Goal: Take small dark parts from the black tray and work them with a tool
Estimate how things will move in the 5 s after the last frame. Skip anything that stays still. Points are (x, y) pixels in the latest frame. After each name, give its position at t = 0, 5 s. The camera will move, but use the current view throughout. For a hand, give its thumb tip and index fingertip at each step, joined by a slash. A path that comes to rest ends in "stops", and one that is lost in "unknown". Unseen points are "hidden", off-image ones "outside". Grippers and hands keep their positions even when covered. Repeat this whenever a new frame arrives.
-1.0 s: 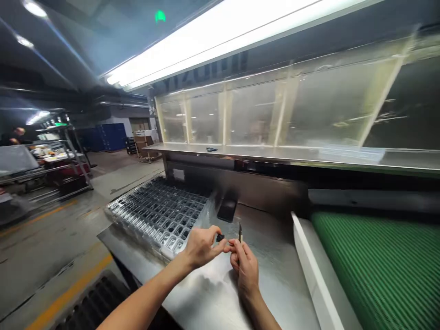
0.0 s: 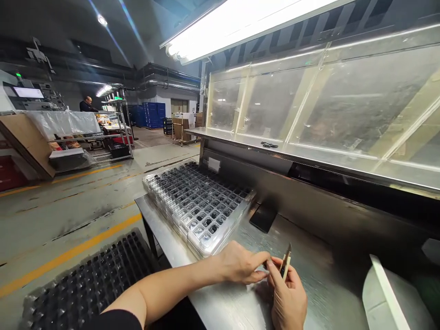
cream-handled trimming knife: (286, 264) (274, 267)
left hand: (265, 275)/(263, 258) (52, 257)/(56, 252)
right hand: (268, 259)/(272, 259) (256, 260)/(266, 263)

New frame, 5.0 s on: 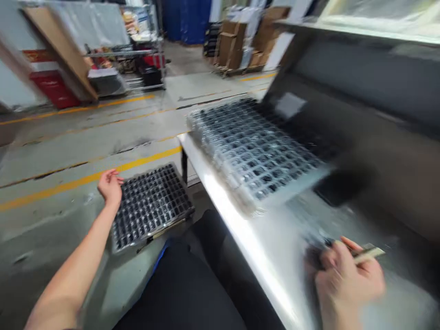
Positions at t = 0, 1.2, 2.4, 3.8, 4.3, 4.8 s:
cream-handled trimming knife: (366, 256) (369, 263) (416, 274) (421, 271) (414, 268) (429, 276)
small black plastic part: hidden (349, 244) (371, 251) (377, 255) (377, 258) (373, 249)
left hand: (115, 171)/(118, 168) (378, 249)/(361, 246) (378, 250)/(362, 240) (394, 259)/(381, 257) (392, 260)/(376, 259) (390, 251)/(371, 246)
right hand: (336, 238)/(344, 243) (369, 265)/(372, 250) (390, 258)/(381, 257) (398, 261)/(384, 255) (393, 262)/(379, 253) (428, 280)/(427, 265)

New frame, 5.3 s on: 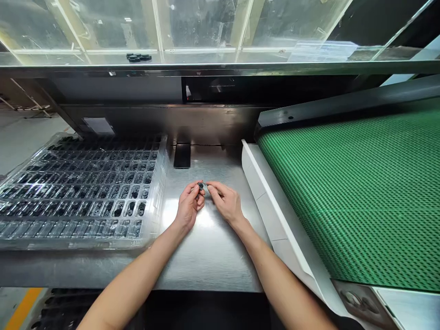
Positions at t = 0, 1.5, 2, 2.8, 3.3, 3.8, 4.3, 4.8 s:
cream-handled trimming knife: (209, 187) (208, 193) (214, 185) (204, 202) (220, 191) (217, 193) (217, 191) (212, 191)
small black plastic part: (201, 185) (199, 187) (198, 190) (196, 193) (207, 188) (207, 192) (207, 193) (201, 188)
left hand: (201, 185)/(201, 182) (199, 185)/(200, 185) (199, 186)/(201, 185) (196, 186)/(193, 189) (198, 188)/(199, 189) (206, 191)/(204, 193) (209, 192)/(211, 189) (202, 187)/(202, 182)
right hand: (211, 186)/(206, 184) (206, 192)/(203, 180) (213, 185)/(211, 177) (197, 202)/(196, 196) (212, 186)/(211, 190) (208, 188)/(208, 191) (208, 188)/(209, 190) (207, 188)/(207, 179)

